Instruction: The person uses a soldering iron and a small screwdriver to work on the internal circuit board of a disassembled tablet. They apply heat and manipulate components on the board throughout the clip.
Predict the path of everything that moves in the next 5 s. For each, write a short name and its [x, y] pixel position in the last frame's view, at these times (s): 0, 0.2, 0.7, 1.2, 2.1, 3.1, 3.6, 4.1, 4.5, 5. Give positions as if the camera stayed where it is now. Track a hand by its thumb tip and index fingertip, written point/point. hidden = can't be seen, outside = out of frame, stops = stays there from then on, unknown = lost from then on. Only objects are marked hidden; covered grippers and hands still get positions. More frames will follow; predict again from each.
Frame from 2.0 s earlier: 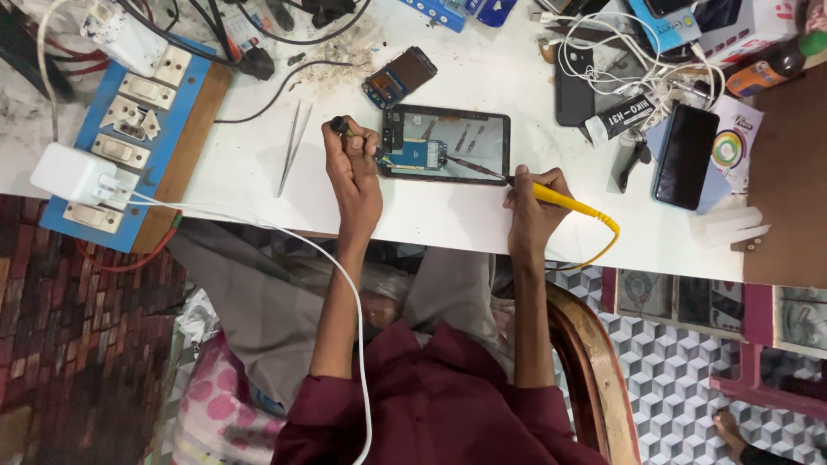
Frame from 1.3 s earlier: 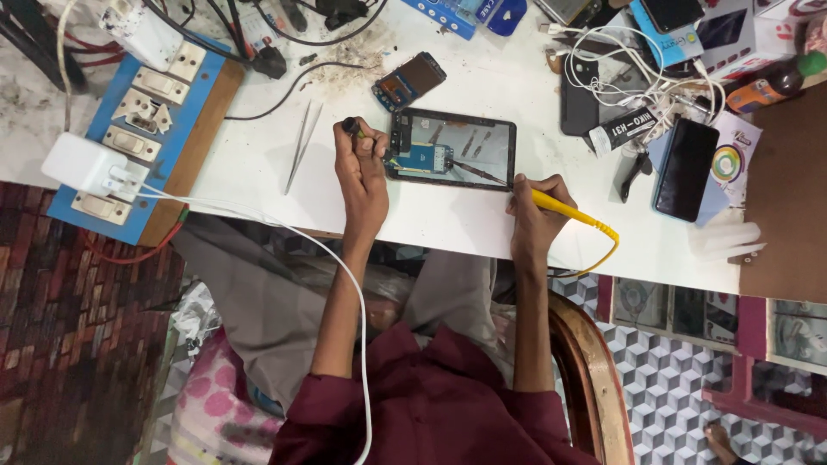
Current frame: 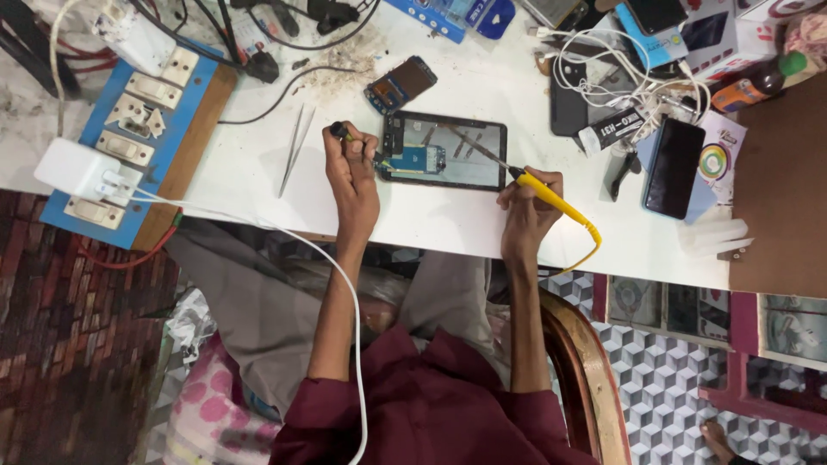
yellow soldering iron: [531, 182] [542, 184] [548, 183] [545, 179] [541, 184] [530, 188] stops
right hand: [530, 185]/[526, 178] [557, 184]/[540, 179] [563, 178]/[546, 177] [548, 170]/[542, 177] [557, 172]/[549, 187] [530, 172]/[533, 185] [527, 173]/[536, 183] [526, 174]/[537, 186] stops

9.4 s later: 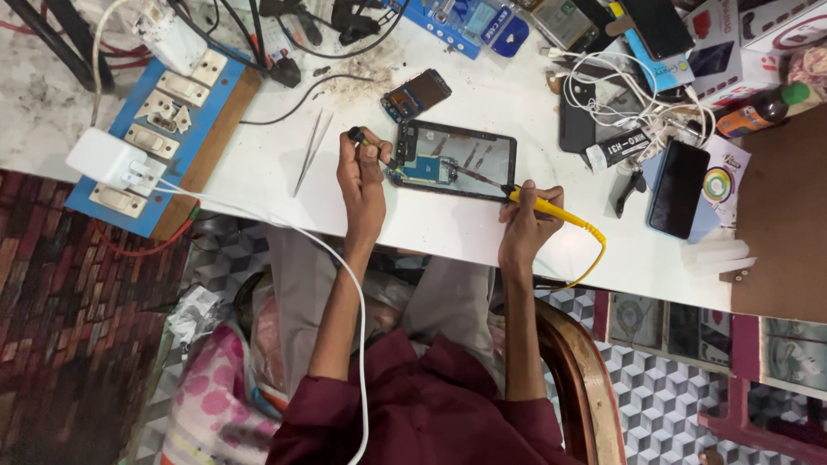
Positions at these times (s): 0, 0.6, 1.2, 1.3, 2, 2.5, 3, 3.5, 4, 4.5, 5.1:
yellow soldering iron: [530, 200] [532, 204] [531, 206] [531, 206] [532, 205] [532, 201] [532, 204] [532, 204] [542, 200] [557, 191] [565, 198]
right hand: [529, 181]/[534, 199] [534, 186]/[541, 204] [528, 187]/[540, 205] [529, 187]/[540, 207] [534, 187]/[541, 204] [533, 182]/[538, 201] [532, 185]/[541, 204] [532, 187]/[540, 204] [542, 183]/[543, 196] [563, 189]/[552, 178] [568, 191]/[559, 182]

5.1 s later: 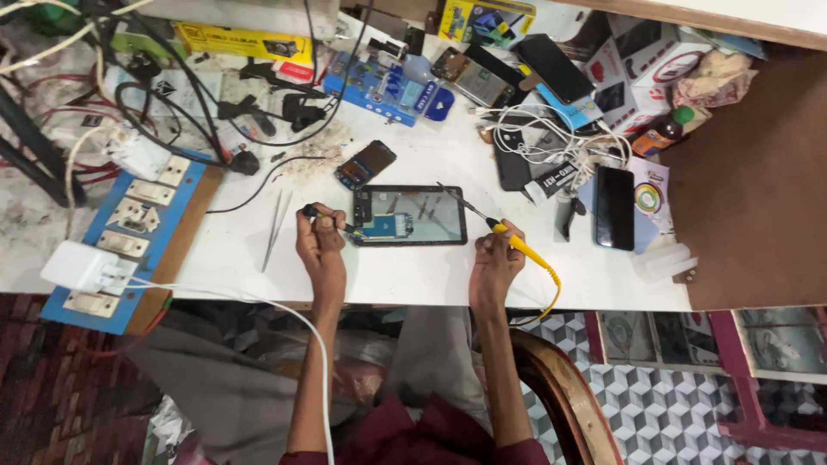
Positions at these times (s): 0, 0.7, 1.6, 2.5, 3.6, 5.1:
yellow soldering iron: [509, 236] [489, 240] stops
right hand: [509, 230]/[501, 224] [480, 226]/[481, 236] [470, 227]/[476, 237] [473, 227]/[478, 238] [470, 229]/[476, 241] [472, 231]/[480, 245]

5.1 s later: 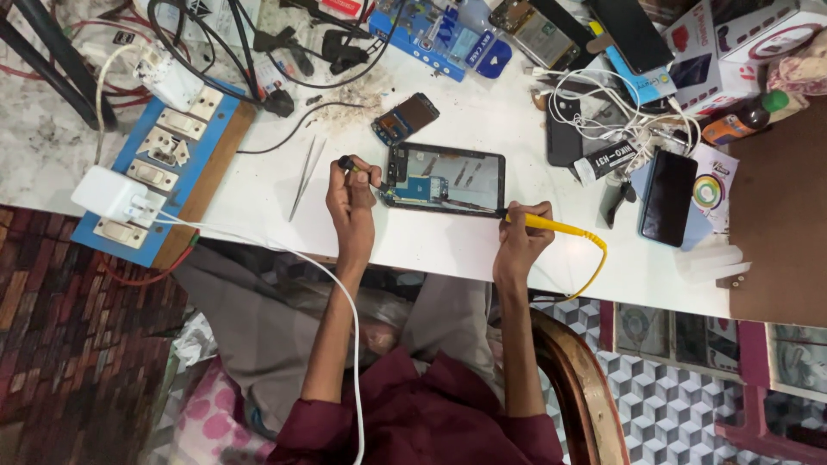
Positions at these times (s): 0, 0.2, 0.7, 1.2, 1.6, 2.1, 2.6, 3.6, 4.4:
right hand: [514, 202]/[521, 218] [518, 205]/[528, 221] [517, 207]/[529, 222] [518, 205]/[528, 220] [517, 206]/[527, 221] [522, 202]/[527, 218] [521, 203]/[525, 216] [514, 200]/[520, 211] [548, 208]/[533, 201]

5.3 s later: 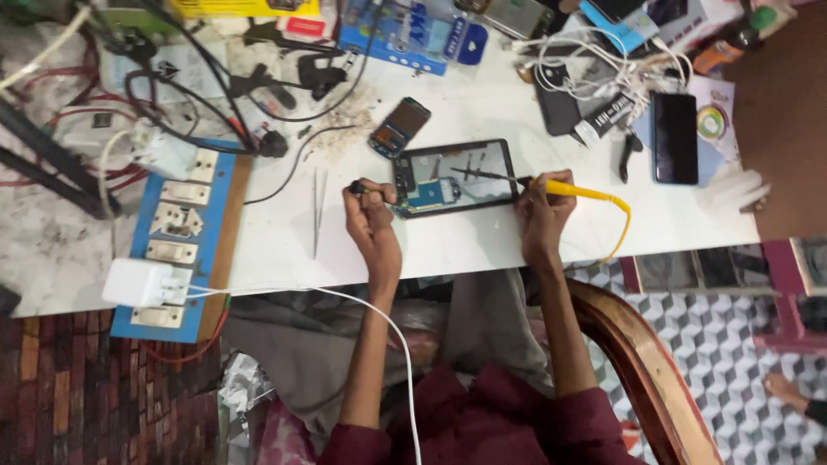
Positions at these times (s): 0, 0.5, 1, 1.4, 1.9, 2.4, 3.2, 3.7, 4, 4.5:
yellow soldering iron: [549, 186] [540, 189] [540, 191] [537, 191] [533, 191] [534, 194] stops
small black and green screwdriver: [375, 196] [373, 198] [370, 198] [370, 198] [368, 198] [371, 198] [349, 205] [350, 202] stops
left hand: [374, 192]/[380, 192] [373, 193]/[377, 194] [368, 195]/[371, 193] [368, 194]/[371, 191] [369, 196]/[372, 192] [373, 193]/[376, 192] [338, 202]/[343, 197] [340, 201]/[344, 195] [338, 199]/[343, 193] [347, 199]/[351, 194]
right hand: [539, 173]/[543, 183] [525, 175]/[533, 188] [530, 176]/[533, 185] [521, 178]/[530, 188] [516, 178]/[525, 189] [523, 180]/[528, 191] [525, 180]/[533, 191] [529, 176]/[537, 190] stops

